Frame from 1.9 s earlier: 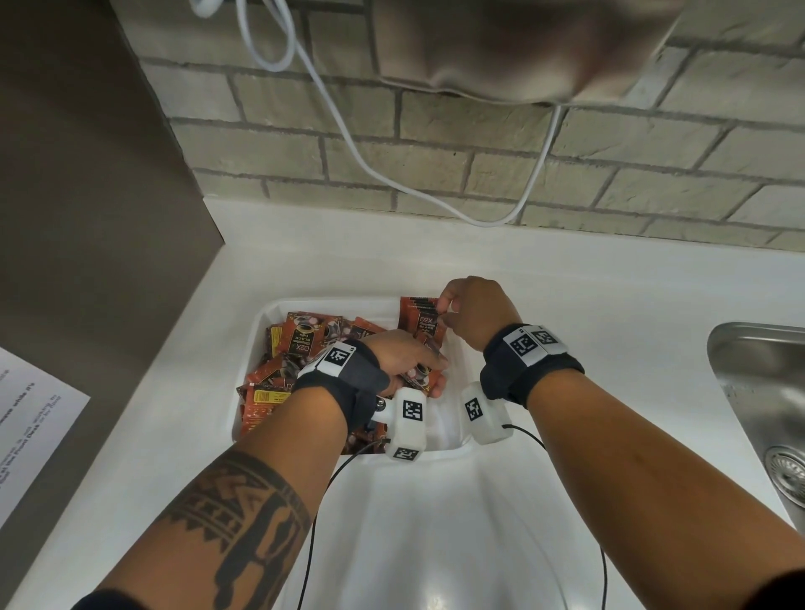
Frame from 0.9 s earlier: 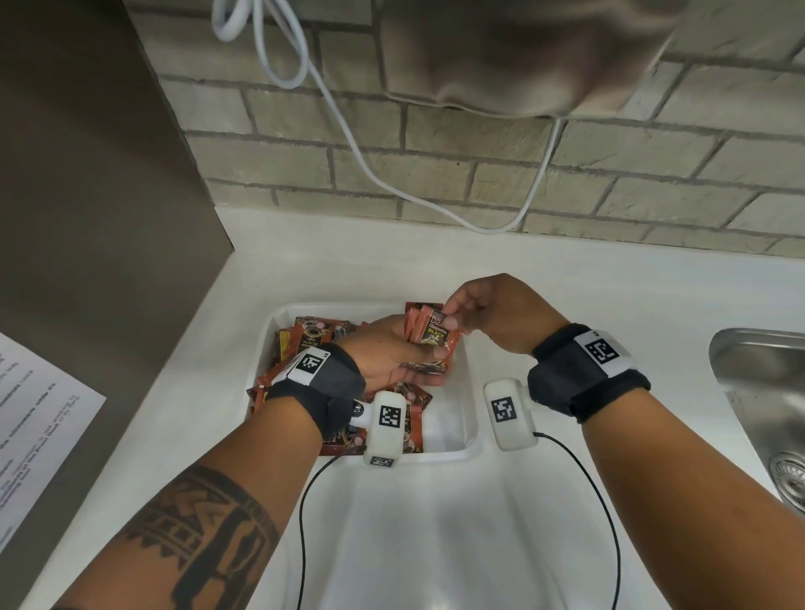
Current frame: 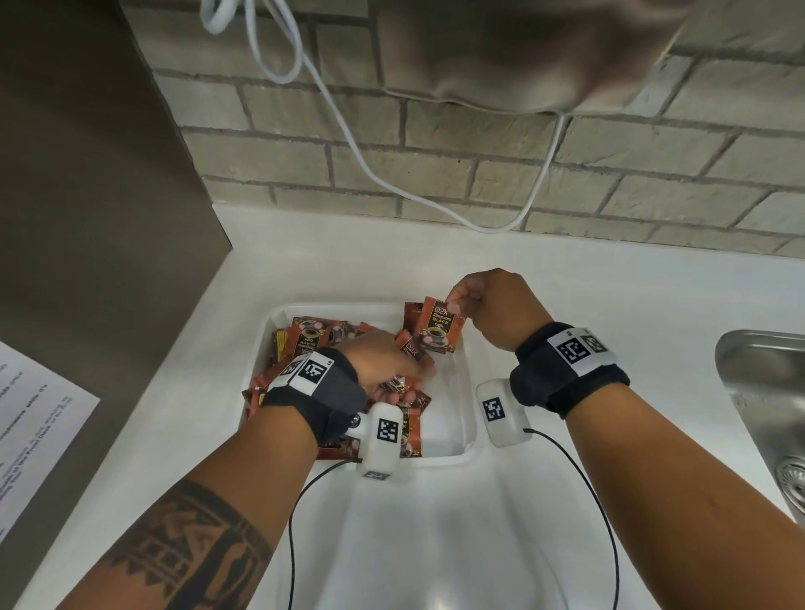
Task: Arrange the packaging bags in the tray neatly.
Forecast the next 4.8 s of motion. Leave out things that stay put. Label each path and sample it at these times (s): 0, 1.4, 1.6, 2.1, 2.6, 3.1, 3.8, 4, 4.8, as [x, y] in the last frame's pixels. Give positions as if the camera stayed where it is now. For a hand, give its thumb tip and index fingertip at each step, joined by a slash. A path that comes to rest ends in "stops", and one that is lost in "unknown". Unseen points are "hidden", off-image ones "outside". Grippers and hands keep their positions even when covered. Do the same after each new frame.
orange coffee sachet: [439, 326] [432, 332] [431, 341] [430, 338] [430, 337] hidden hidden hidden hidden
orange coffee sachet: hidden hidden hidden hidden hidden [427, 322] [432, 340] stops
small bunch of orange coffee sachets: [405, 360] [405, 383] [421, 389] [426, 384] [421, 382] [409, 336] [426, 385] stops
left hand: [435, 373]/[426, 373] [434, 387]/[418, 396] [456, 382]/[440, 392] [456, 374]/[447, 381] [452, 373]/[448, 377] [437, 342]/[437, 340] [441, 390]/[442, 391] [444, 385]/[443, 387] [444, 380]/[441, 387]
right hand: [461, 301]/[451, 310] [453, 310]/[443, 318] [452, 318]/[442, 328] [443, 327]/[440, 320] [445, 317]/[445, 314] [446, 321]/[448, 319] [453, 325]/[443, 330] [453, 325]/[442, 334] [445, 327]/[439, 325]

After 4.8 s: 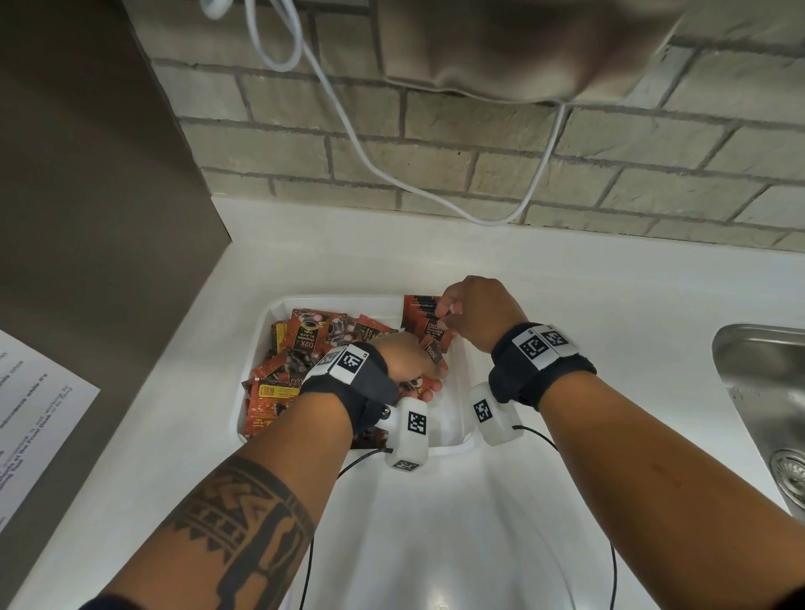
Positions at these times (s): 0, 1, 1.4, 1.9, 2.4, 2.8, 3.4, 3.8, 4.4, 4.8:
orange coffee sachet: hidden [431, 309] [434, 302] [437, 331] [430, 333] [431, 334] [430, 333] hidden hidden hidden
small bunch of orange coffee sachets: [424, 376] [418, 323] [412, 311] [412, 377] [424, 378] [422, 378] [414, 377] [407, 343] [388, 329] [384, 353]
left hand: [443, 372]/[440, 378] [445, 325]/[447, 322] [440, 334]/[438, 318] [432, 385]/[418, 383] [443, 376]/[430, 388] [443, 377]/[428, 391] [439, 374]/[431, 379] [436, 346]/[442, 340] [426, 345]/[412, 352] [417, 367]/[399, 378]
right hand: [445, 319]/[438, 317] [443, 304]/[445, 302] [440, 289]/[443, 291] [452, 308]/[445, 316] [447, 326]/[436, 330] [446, 330]/[439, 325] [445, 330]/[440, 322] [436, 326]/[438, 321] [454, 307]/[452, 309] [457, 310]/[447, 319]

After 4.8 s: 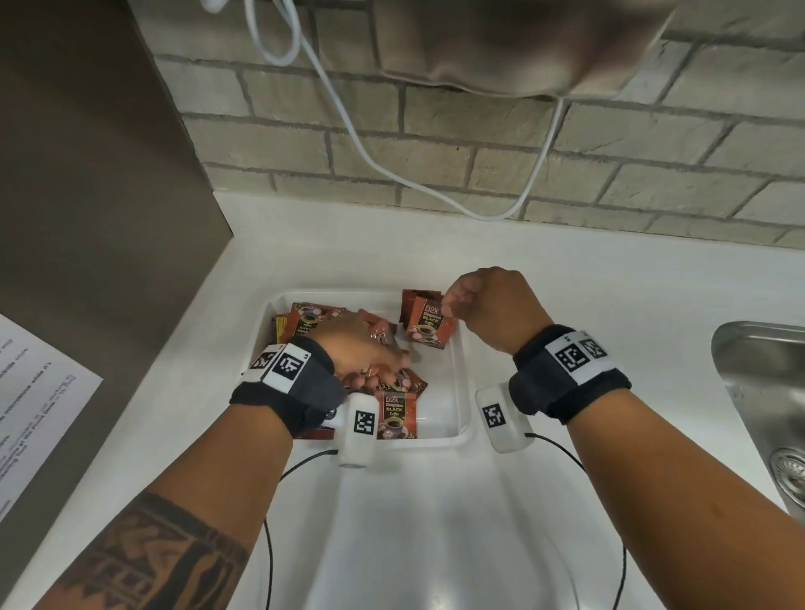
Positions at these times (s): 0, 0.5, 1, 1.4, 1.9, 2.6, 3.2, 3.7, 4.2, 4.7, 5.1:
orange coffee sachet: hidden hidden hidden hidden [431, 349] [443, 339] [436, 336] stops
small bunch of orange coffee sachets: [381, 346] [421, 384] [422, 385] [421, 385] [419, 385] [424, 397] [428, 408] [429, 409] [429, 409] [429, 409] hidden
left hand: [414, 360]/[396, 371] [447, 380]/[433, 387] [451, 374]/[436, 383] [451, 374]/[436, 381] [447, 373]/[434, 383] [443, 372]/[432, 375] [447, 376]/[437, 381] [443, 371]/[437, 379] [441, 372]/[432, 377] [410, 406]/[401, 406] [393, 399]/[385, 394]
right hand: [454, 304]/[444, 312] [452, 318]/[441, 329] [445, 321]/[441, 316] [444, 326]/[441, 317] [443, 342]/[439, 352] [463, 316]/[449, 323] [454, 312]/[441, 318] [445, 326]/[439, 315] [443, 337]/[441, 320] [455, 353]/[446, 363] [417, 389]/[418, 393]

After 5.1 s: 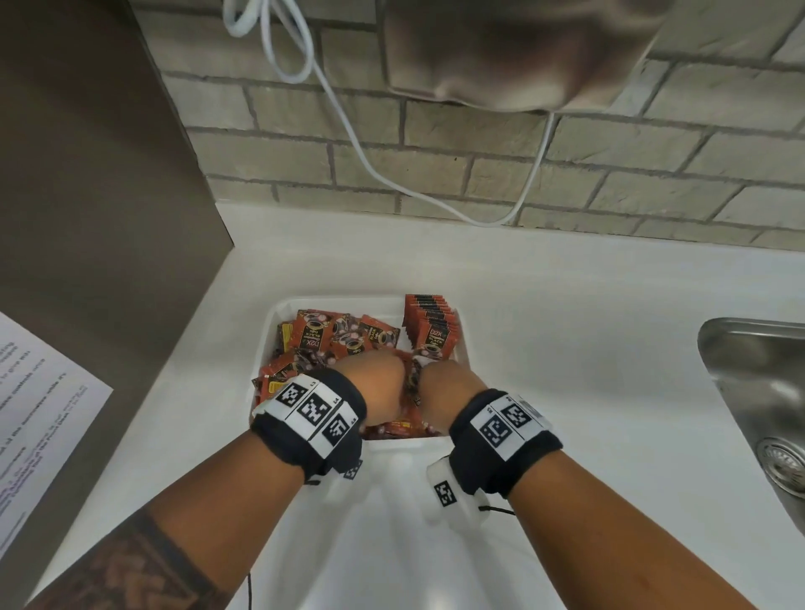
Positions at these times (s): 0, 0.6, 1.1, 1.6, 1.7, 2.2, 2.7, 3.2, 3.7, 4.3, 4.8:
large bunch of orange coffee sachets: [411, 384] [400, 404] [397, 399] [395, 394] [396, 394] [410, 389] [420, 380] [394, 389] [387, 387] [435, 365] [469, 373]
left hand: [402, 400]/[393, 396] [395, 390]/[399, 350] [380, 397]/[376, 373] [373, 380]/[382, 347] [372, 375]/[391, 341] [364, 366]/[368, 365] [368, 367]/[367, 365] [359, 374]/[378, 352] [349, 384]/[368, 341] [362, 376]/[355, 351] [386, 379]/[390, 343]
right hand: [424, 389]/[425, 393] [409, 407]/[412, 379] [404, 407]/[405, 374] [393, 401]/[400, 372] [391, 405]/[398, 374] [419, 392]/[412, 382] [434, 385]/[430, 382] [402, 386]/[398, 388] [386, 378]/[391, 380] [435, 367]/[430, 361] [473, 371]/[470, 355]

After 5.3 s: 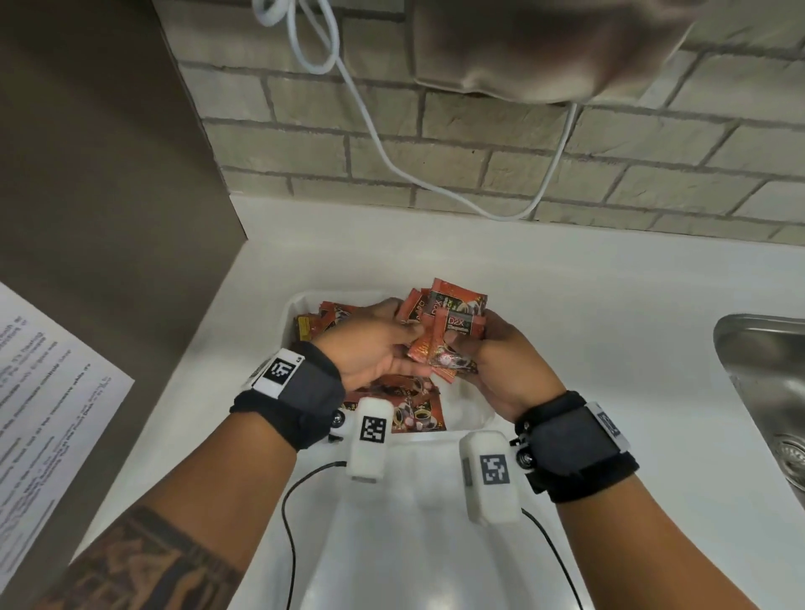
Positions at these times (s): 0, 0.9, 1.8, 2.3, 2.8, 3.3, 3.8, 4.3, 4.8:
large bunch of orange coffee sachets: [444, 328] [413, 317] [371, 302] [382, 293] [392, 301] [399, 301] [408, 296] [393, 299] [407, 304]
left hand: [426, 323]/[432, 320] [404, 314]/[402, 300] [375, 305]/[376, 284] [393, 322]/[401, 273] [405, 323]/[407, 297] [407, 293]/[404, 278] [419, 312]/[418, 293] [408, 311]/[403, 291] [400, 307]/[412, 290]
right hand: [445, 340]/[439, 315] [461, 327]/[458, 317] [387, 319]/[401, 307] [393, 293]/[406, 285] [402, 319]/[432, 284] [411, 340]/[417, 300] [433, 277]/[444, 259] [426, 272]/[425, 260] [406, 310]/[411, 292]

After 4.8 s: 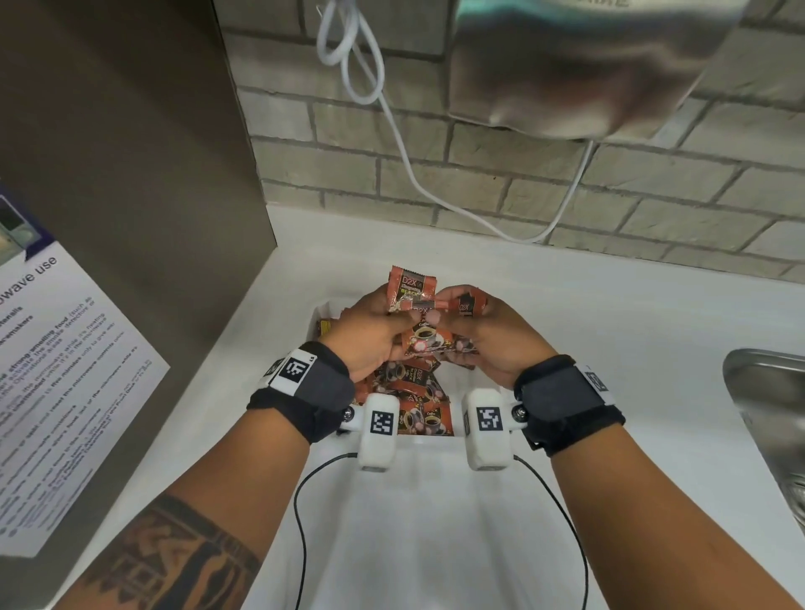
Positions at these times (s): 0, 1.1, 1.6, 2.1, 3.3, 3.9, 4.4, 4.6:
large bunch of orange coffee sachets: [426, 312] [436, 307] [443, 318] [452, 341] [471, 389] [469, 385] stops
orange coffee sachet: hidden hidden hidden hidden [422, 346] [406, 345] [379, 363] [379, 353]
left hand: [420, 314]/[432, 300] [397, 314]/[384, 300] [421, 312]/[429, 292] [460, 360]/[480, 293] [413, 349]/[424, 328] [398, 338]/[402, 331] [373, 343]/[372, 350] [381, 328]/[373, 336]
right hand: [426, 317]/[431, 302] [462, 293]/[455, 272] [418, 338]/[412, 306] [428, 328]/[420, 317] [439, 373]/[439, 377] [438, 373]/[438, 377] [431, 372]/[433, 376] [434, 367]/[434, 369]

